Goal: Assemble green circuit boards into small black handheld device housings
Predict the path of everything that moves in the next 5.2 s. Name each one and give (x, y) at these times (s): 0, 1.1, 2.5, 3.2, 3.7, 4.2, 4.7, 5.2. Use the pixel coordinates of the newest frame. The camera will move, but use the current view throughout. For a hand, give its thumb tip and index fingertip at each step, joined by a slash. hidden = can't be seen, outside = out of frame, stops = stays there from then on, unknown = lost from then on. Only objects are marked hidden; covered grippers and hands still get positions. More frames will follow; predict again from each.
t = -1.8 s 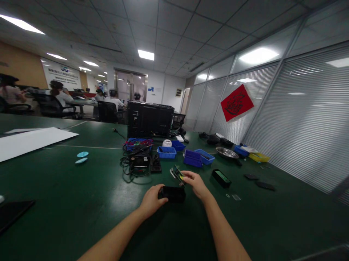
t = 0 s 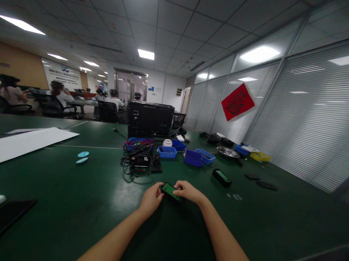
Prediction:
black handheld device housing: (172, 194) (180, 180) (160, 184) (152, 187) (133, 188) (102, 184) (82, 179) (87, 181)
left hand: (161, 195)/(164, 185) (163, 196)/(163, 181) (162, 187)/(158, 177) (154, 192)/(149, 179) (135, 194)/(129, 181) (104, 186)/(97, 177) (87, 180)/(76, 174) (91, 183)/(81, 176)
right hand: (174, 194)/(175, 191) (180, 185)/(183, 174) (164, 188)/(166, 179) (175, 182)/(174, 179) (174, 183)/(173, 181) stops

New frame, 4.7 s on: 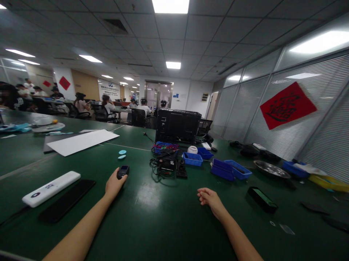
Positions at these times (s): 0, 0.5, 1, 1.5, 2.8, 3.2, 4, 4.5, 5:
black handheld device housing: (123, 173) (126, 174) (136, 178) (154, 185) (199, 192) (211, 190) (215, 189) (219, 190) (216, 189)
left hand: (126, 173)/(119, 168) (129, 177)/(122, 170) (137, 182)/(133, 173) (154, 191)/(151, 178) (183, 200)/(188, 197) stops
right hand: (200, 192)/(198, 191) (199, 193)/(198, 191) (199, 193)/(197, 192) (193, 196)/(190, 195) (200, 197)/(206, 185) (209, 194)/(217, 183) (211, 193)/(220, 184) (219, 189)/(224, 188) (212, 190)/(219, 185)

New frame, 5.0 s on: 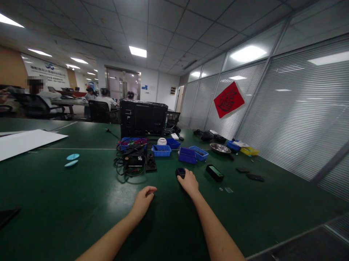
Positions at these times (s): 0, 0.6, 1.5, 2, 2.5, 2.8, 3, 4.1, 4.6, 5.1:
black handheld device housing: (182, 174) (181, 174) (188, 170) (172, 176) (167, 185) (169, 185) (170, 185) (174, 194) (173, 194) (174, 191)
left hand: (153, 194)/(157, 190) (154, 194)/(157, 190) (154, 194)/(157, 190) (154, 195)/(157, 191) (154, 195)/(158, 191) (154, 195)/(157, 187) (158, 189)/(157, 178) (168, 186)/(168, 183) (170, 189)/(169, 177) (168, 198)/(168, 178)
right hand: (179, 176)/(184, 169) (179, 177)/(183, 174) (188, 167)/(191, 166) (176, 173)/(171, 175) (171, 176)/(172, 177) (173, 184)/(171, 180) (175, 178)/(175, 178) (183, 176)/(184, 171) (184, 174)/(188, 170) (185, 177)/(187, 172)

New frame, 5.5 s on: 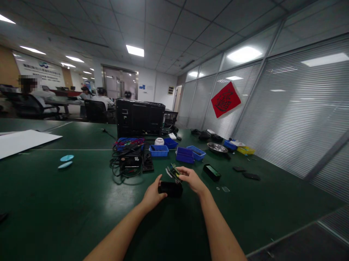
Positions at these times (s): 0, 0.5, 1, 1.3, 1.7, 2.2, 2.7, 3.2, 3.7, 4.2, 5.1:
black handheld device housing: (171, 189) (171, 189) (170, 188) (170, 182) (175, 179) (168, 180) (165, 179) (164, 178) (155, 180) (154, 184) (142, 190)
green circuit board with small screen: (174, 173) (172, 182) (170, 184) (170, 179) (175, 175) (167, 177) hidden hidden hidden hidden hidden
left hand: (165, 195)/(162, 175) (165, 195)/(161, 174) (163, 192)/(161, 174) (158, 187)/(157, 175) (159, 187)/(158, 176) (160, 187)/(160, 178) (158, 186)/(159, 179) (155, 183)/(155, 176) (146, 180)/(147, 174) (149, 177)/(150, 175) (147, 193)/(138, 181)
right hand: (179, 177)/(175, 169) (175, 187)/(171, 178) (173, 190)/(169, 178) (170, 183)/(173, 179) (178, 174)/(178, 177) (170, 179)/(171, 178) (168, 185)/(168, 178) (168, 186)/(167, 173) (151, 194)/(151, 184) (160, 184)/(156, 181) (162, 184)/(158, 181)

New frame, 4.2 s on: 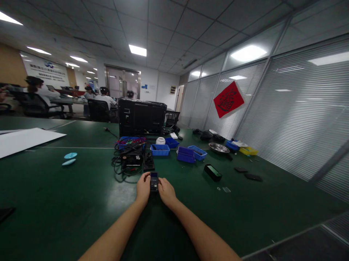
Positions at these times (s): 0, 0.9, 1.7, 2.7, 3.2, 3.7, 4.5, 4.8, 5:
black handheld device housing: (154, 183) (142, 188) (95, 188) (68, 190) (70, 189) (103, 190) (160, 181) (165, 179) (178, 174)
left hand: (149, 176)/(151, 173) (147, 191)/(139, 179) (102, 191)/(88, 180) (60, 188)/(47, 186) (72, 192)/(62, 186) (104, 194)/(98, 184) (150, 194)/(155, 186) stops
right hand: (160, 183)/(156, 179) (162, 183)/(158, 179) (168, 180)/(167, 176) (169, 178)/(168, 175) (170, 180)/(168, 177) (168, 182)/(166, 180) (161, 184)/(164, 175) (165, 184)/(172, 172) (176, 179)/(183, 172)

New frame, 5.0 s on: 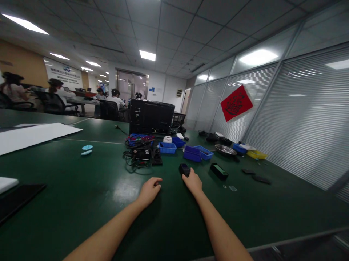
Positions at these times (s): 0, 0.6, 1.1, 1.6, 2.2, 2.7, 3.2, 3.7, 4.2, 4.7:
black handheld device housing: (185, 170) (190, 168) (183, 166) (172, 177) (169, 179) (169, 179) (171, 178) (170, 180) (167, 184) (168, 188)
green circuit board with small screen: hidden hidden (189, 170) (189, 170) (189, 173) (184, 172) (181, 172) (178, 174) (175, 176) (179, 165)
left hand: (159, 186)/(162, 180) (159, 186)/(161, 180) (159, 186)/(161, 180) (159, 186)/(162, 180) (162, 192)/(168, 180) (163, 195)/(170, 182) (165, 198)/(172, 183) (163, 192)/(169, 183) (161, 190)/(159, 171) (163, 194)/(162, 182)
right hand: (183, 175)/(190, 168) (189, 171)/(195, 166) (190, 164)/(184, 165) (178, 175)/(174, 181) (192, 169)/(194, 169) (183, 174)/(188, 172) (182, 174)/(184, 175) (178, 177)/(179, 172) (177, 183)/(176, 174) (181, 172)/(181, 165)

